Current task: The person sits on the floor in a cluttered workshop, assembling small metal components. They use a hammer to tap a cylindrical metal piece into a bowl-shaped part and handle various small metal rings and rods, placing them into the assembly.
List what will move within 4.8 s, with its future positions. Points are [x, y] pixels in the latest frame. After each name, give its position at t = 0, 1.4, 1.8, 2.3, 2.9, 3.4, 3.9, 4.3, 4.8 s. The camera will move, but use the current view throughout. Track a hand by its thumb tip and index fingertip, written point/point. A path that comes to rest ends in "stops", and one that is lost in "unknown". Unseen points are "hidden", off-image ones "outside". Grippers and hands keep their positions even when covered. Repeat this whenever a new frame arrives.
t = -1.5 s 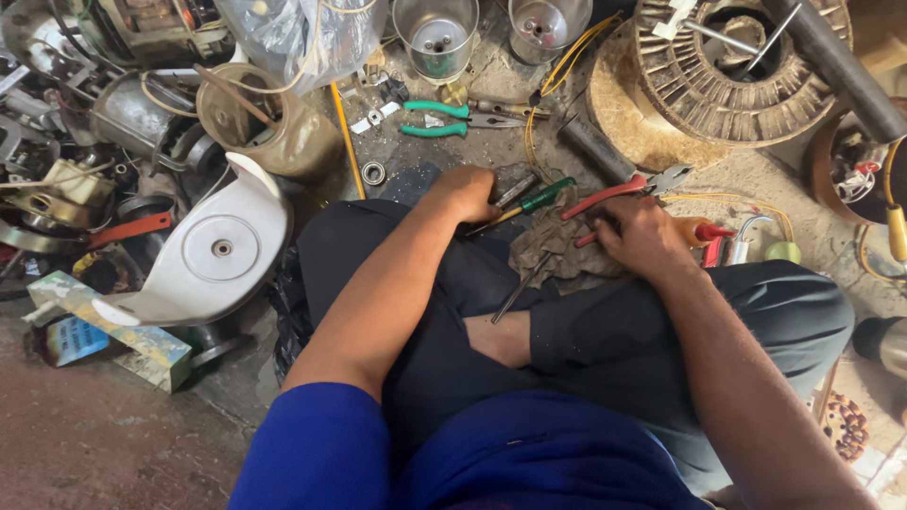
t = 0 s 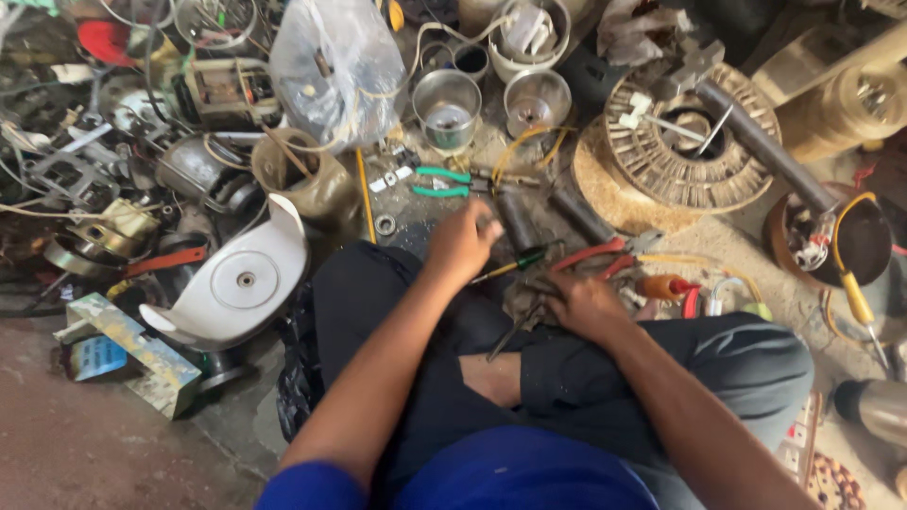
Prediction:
steel mixer jar: [446, 108] [379, 127] [435, 210] [452, 215] stops
short hollow metal pipe: [516, 222] [448, 221] hidden hidden hidden hidden hidden hidden hidden
thin dark metal punch: hidden hidden hidden [535, 308] [537, 307] [484, 212] [511, 295] [466, 222] [430, 208]
left hand: [501, 227]/[486, 212] [386, 177]/[370, 172] [423, 251]/[411, 238] [436, 258]/[416, 212] [391, 239]/[388, 197] [384, 247]/[380, 200] [389, 237]/[387, 206] [398, 234]/[387, 204] [391, 232]/[385, 202]
right hand: [542, 302]/[539, 272] [435, 240]/[452, 204] [469, 243]/[476, 217] [561, 317]/[560, 303] [545, 322]/[543, 292] [517, 192]/[526, 181] [509, 328]/[506, 305] [477, 240]/[478, 218] [435, 220]/[439, 198]

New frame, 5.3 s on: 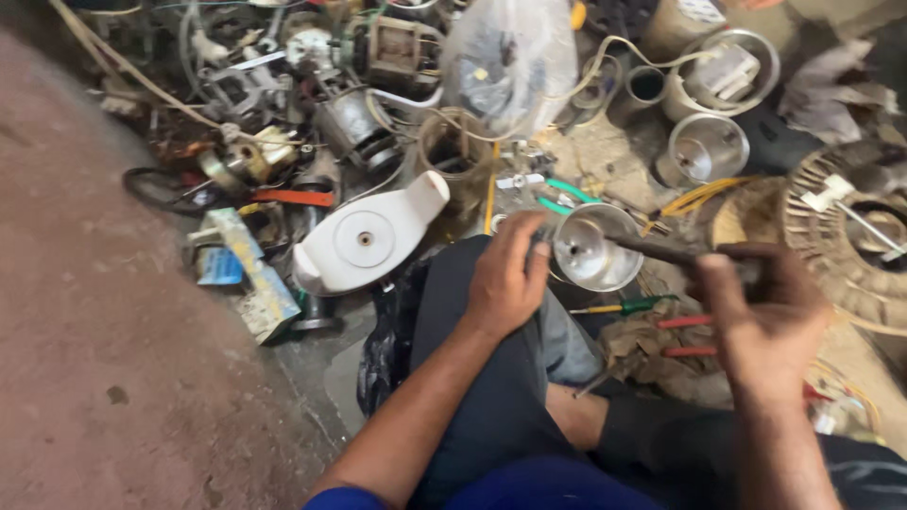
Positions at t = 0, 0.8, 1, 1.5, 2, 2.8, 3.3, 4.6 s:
thin dark metal punch: [669, 255] [688, 351] [684, 352] [673, 354] [678, 360] [665, 366] stops
thick steel punch with head: hidden hidden hidden [446, 97] [627, 224] [637, 245] [633, 244] [625, 243]
heavy solid steel cylinder: [712, 280] [712, 280] [712, 280] [712, 280] [712, 280] [710, 276] [720, 249] [649, 233]
left hand: [544, 246]/[542, 215] [480, 139]/[453, 119] [475, 118]/[457, 110] [405, 86]/[390, 69] [629, 234]/[622, 211] [633, 255]/[634, 231] [627, 258]/[628, 233] [619, 258]/[621, 233]
right hand: [712, 262]/[721, 258] [724, 357]/[722, 358] [720, 357]/[718, 361] [675, 370]/[697, 358] [667, 366]/[686, 365] [723, 315]/[751, 290] [728, 261]/[746, 258] [682, 304]/[721, 237]

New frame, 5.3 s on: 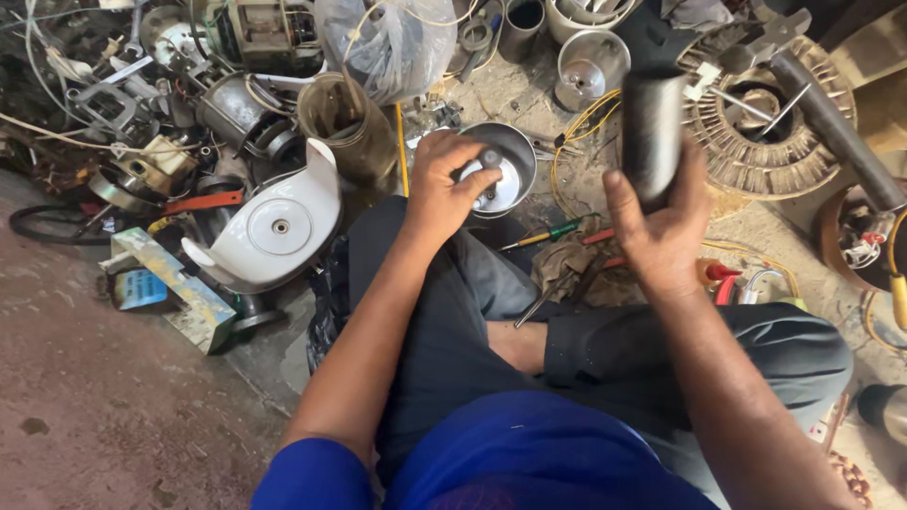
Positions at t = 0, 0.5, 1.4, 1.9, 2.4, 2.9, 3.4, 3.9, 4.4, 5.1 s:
steel mixer jar: [499, 169] [507, 171] [550, 176] [588, 200] [565, 187] [609, 195] [601, 194] [604, 214] [542, 211] [558, 177]
short hollow metal pipe: hidden hidden hidden [490, 193] [490, 193] [494, 184] [465, 154] [461, 153] stops
thick steel punch with head: [489, 160] [480, 172] [449, 195] [513, 314] [514, 334] [509, 326] stops
heavy solid steel cylinder: [652, 139] [607, 210] hidden hidden hidden hidden hidden hidden [608, 207] [608, 207]
left hand: [494, 174]/[484, 152] [495, 167]/[484, 154] [448, 188]/[418, 172] [518, 283]/[498, 281] [511, 295]/[504, 284] [505, 212]/[492, 169] [478, 165]/[468, 135] [506, 168]/[491, 142] [514, 208]/[512, 169] [502, 192]/[501, 197]
right hand: [613, 180]/[662, 145] [575, 206]/[578, 173] [601, 180]/[560, 167] [630, 179]/[595, 165] [615, 158]/[615, 155] [668, 176]/[644, 170] [638, 183]/[606, 172] [639, 198]/[602, 188] [586, 217]/[571, 202] [575, 196]/[584, 170]

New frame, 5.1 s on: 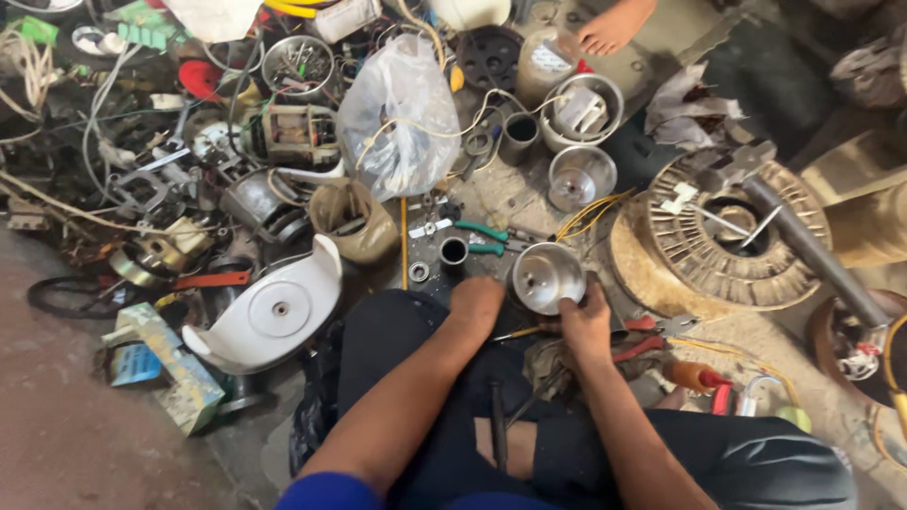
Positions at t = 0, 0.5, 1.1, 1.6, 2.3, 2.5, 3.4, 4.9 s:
steel mixer jar: [548, 278] [531, 275] [508, 283] [496, 279] stops
short hollow metal pipe: [453, 255] [453, 255] [448, 251] [448, 248] [443, 236] [443, 230] [451, 239] [452, 246]
small clear bag of bushings: hidden hidden hidden hidden hidden hidden [542, 36] outside
left hand: [494, 289]/[494, 293] [338, 222]/[338, 201] [450, 273]/[427, 220] [444, 257]/[439, 224] [450, 236]/[433, 201] [451, 209]/[435, 184] [450, 201]/[441, 191] [443, 206]/[433, 193]
right hand: [563, 299]/[572, 274] [546, 290]/[556, 267] [526, 295]/[532, 267] [516, 285]/[525, 274] [553, 57]/[548, 46] [531, 29]/[552, 10] [522, 56]/[538, 37] outside

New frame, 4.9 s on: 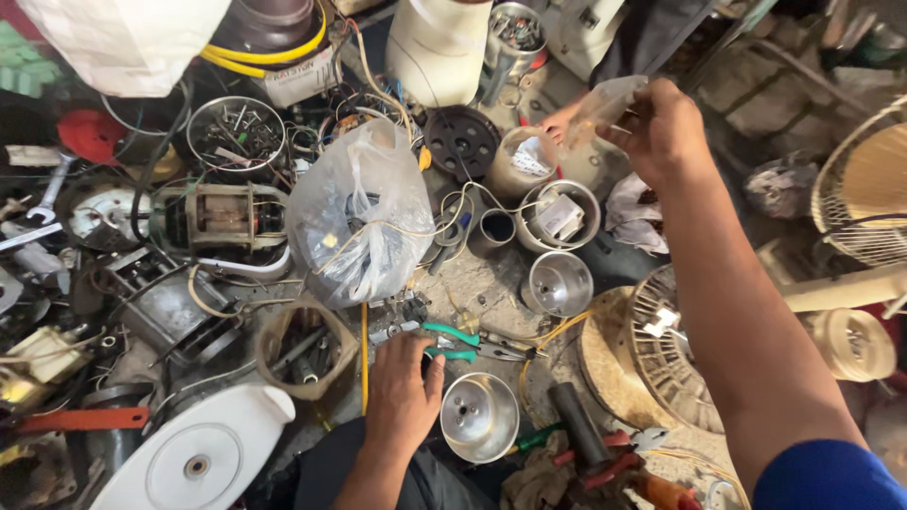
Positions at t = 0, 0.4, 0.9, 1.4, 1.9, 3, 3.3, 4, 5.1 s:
small clear bag of bushings: [601, 111] [649, 363] outside [531, 331] [457, 243] [458, 243] [462, 246] [457, 250] [476, 273]
small clear bag of copper bushings: hidden hidden hidden hidden hidden hidden [523, 151] [545, 123] [505, 296]
left hand: [441, 357]/[429, 341] [553, 401]/[587, 370] outside/[630, 504] [523, 352]/[529, 350] [457, 254]/[456, 238] [457, 250]/[460, 242] [462, 255]/[466, 246] [461, 272]/[476, 240] [492, 309]/[488, 281]
right hand: [645, 83]/[631, 84] [755, 357]/[708, 323] outside [653, 331]/[656, 316] [516, 159]/[520, 143] [522, 139]/[536, 134] [518, 144]/[524, 139] [564, 88]/[559, 96] [539, 281]/[512, 275]

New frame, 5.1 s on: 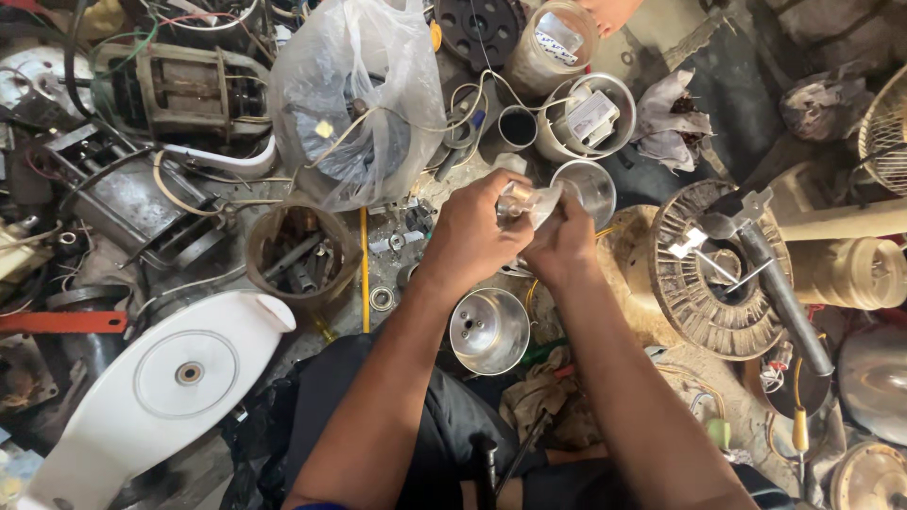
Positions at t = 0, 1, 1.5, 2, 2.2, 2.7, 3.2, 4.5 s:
small clear bag of copper bushings: [533, 205] [533, 209] [541, 225] [537, 225] [537, 225] [536, 227] [524, 218] [537, 216]
small copper bushing: hidden [599, 215] [603, 226] [606, 225] [596, 243] [537, 280] [481, 314] [481, 314]
small copper bushing: hidden [628, 251] [621, 263] [616, 274] [599, 290] [533, 326] [471, 359] [471, 359]
left hand: [527, 217]/[525, 184] [477, 189]/[499, 175] [489, 201]/[512, 192] [491, 203]/[513, 193] [490, 202]/[512, 194] [487, 201]/[510, 196] [471, 196]/[494, 185] [482, 195]/[506, 180]
right hand: [567, 192]/[536, 183] [625, 219]/[591, 193] [606, 237]/[581, 206] [610, 233]/[587, 209] [605, 229]/[581, 220] [579, 276]/[558, 265] [599, 273]/[583, 259] [553, 282]/[616, 188]

